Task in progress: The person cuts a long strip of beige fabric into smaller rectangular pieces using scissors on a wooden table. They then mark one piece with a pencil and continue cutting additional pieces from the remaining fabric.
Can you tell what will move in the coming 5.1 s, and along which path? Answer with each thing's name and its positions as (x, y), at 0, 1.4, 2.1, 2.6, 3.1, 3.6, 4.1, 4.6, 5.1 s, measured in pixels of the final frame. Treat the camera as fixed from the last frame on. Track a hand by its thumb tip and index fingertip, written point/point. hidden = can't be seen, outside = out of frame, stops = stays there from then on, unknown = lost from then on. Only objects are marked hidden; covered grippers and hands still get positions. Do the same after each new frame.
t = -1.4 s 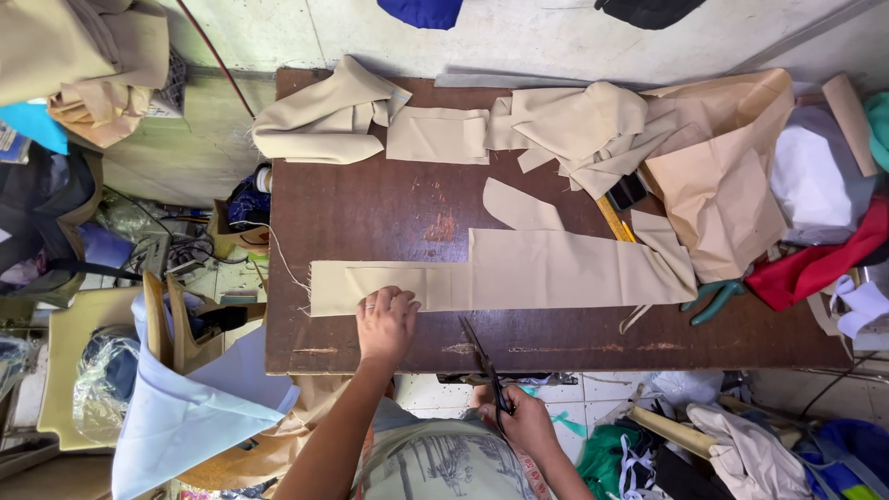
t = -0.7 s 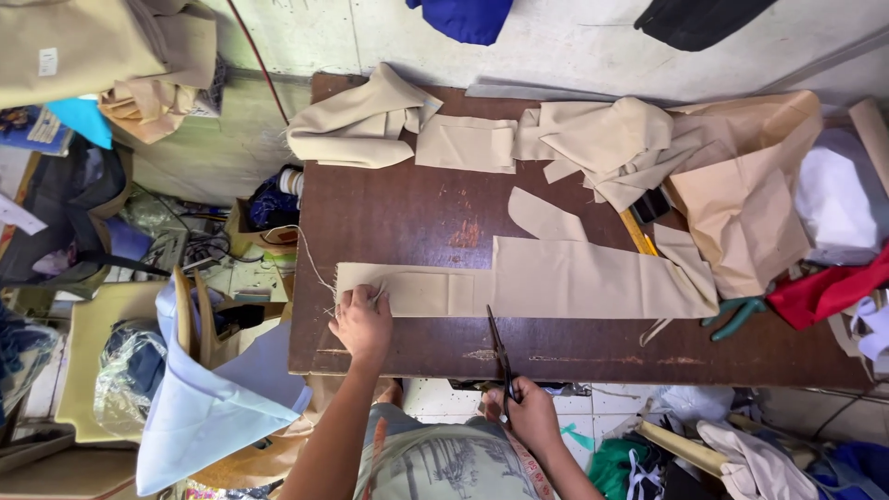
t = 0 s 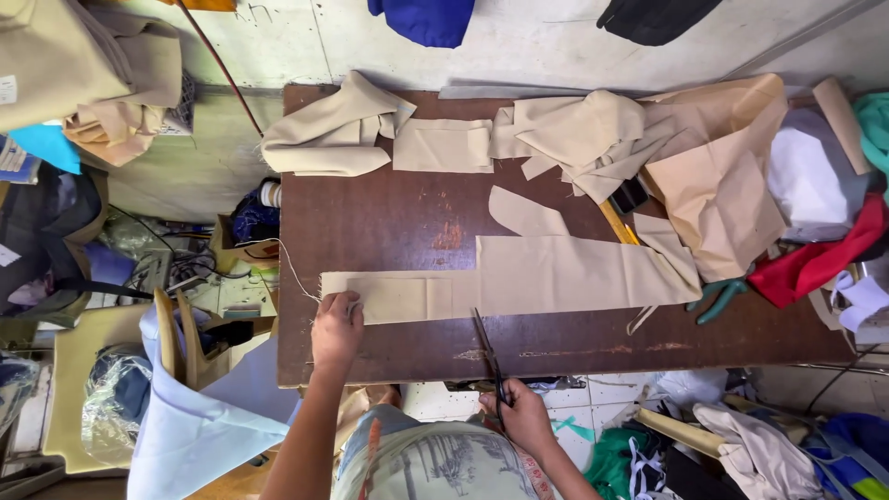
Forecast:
black scissors: (490, 362) (467, 377) (432, 356) (432, 355) (429, 338) (430, 324) (449, 363) (436, 363) (421, 351)
small beige fabric rectangle: (378, 297) (375, 299) (369, 300) (369, 300) (369, 300) (369, 300) (357, 288) stops
left hand: (354, 309)/(355, 298) (410, 311)/(408, 285) (419, 314)/(416, 279) (420, 314)/(418, 280) (419, 314)/(418, 280) (420, 315)/(418, 280) (376, 334)/(396, 301) (382, 324)/(357, 265) (379, 325)/(363, 264)
right hand: (483, 396)/(504, 409) (461, 412)/(495, 415) (417, 376)/(426, 396) (417, 378)/(428, 398) (415, 357)/(422, 377) (417, 340)/(421, 362) (446, 392)/(469, 402) (431, 387)/(450, 401) (416, 378)/(439, 392)

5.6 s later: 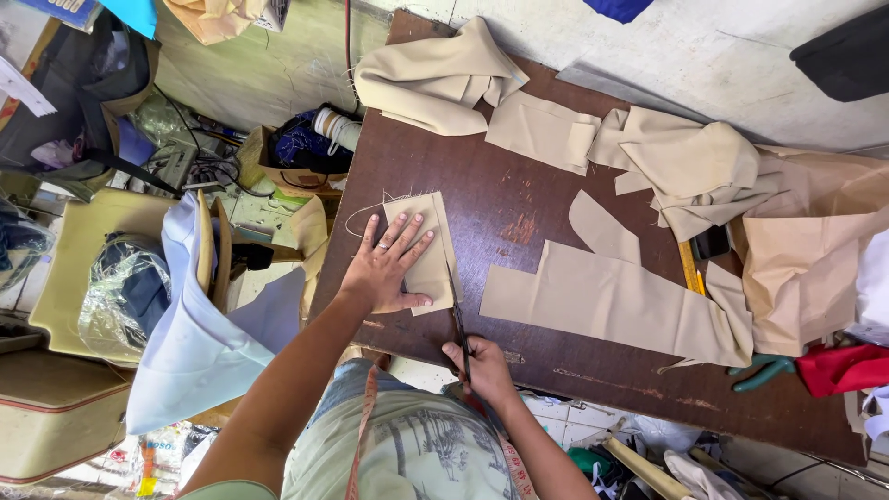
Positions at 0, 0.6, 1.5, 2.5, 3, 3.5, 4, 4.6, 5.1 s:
black scissors: (458, 322) (456, 306) (449, 262) (511, 305) (484, 335) (468, 338) (455, 330) stops
left hand: (431, 307)/(433, 233) (430, 306)/(429, 229) (429, 305)/(428, 227) (411, 268)/(450, 249) (398, 298)/(418, 265) (432, 241)/(408, 196) stops
right hand: (443, 345)/(459, 367) (440, 324)/(454, 345) (431, 279)/(445, 304) (490, 324)/(503, 348) (469, 367)/(496, 386) (461, 371)/(484, 387) (442, 356)/(465, 376) (445, 353)/(466, 375) (442, 348)/(467, 370)

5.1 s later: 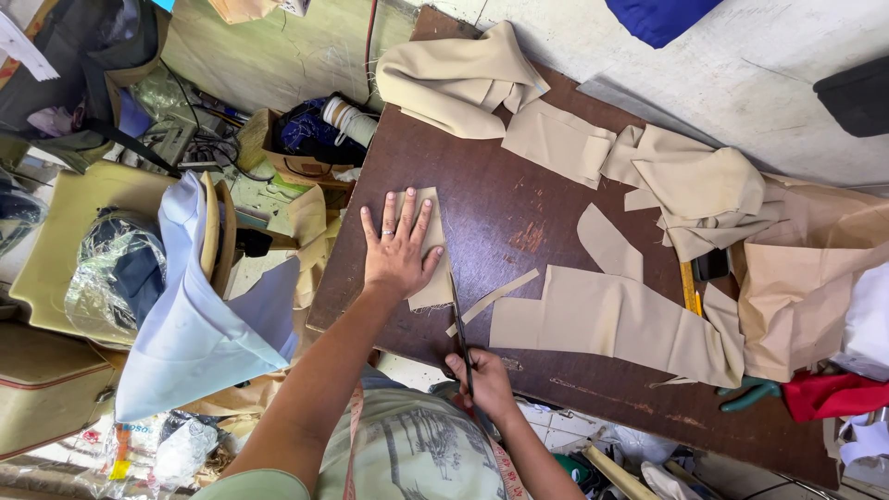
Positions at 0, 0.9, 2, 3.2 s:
black scissors: (460, 331) (453, 299) (447, 254) (507, 233)
small beige fabric rectangle: (420, 249) (420, 248) (418, 246) (404, 279)
left hand: (441, 245)/(428, 199) (438, 248)/(429, 201) (435, 245)/(427, 197) (379, 240)/(372, 234)
right hand: (446, 353)/(469, 378) (437, 314)/(450, 339) (429, 270)/(442, 292) (455, 274)/(462, 260)

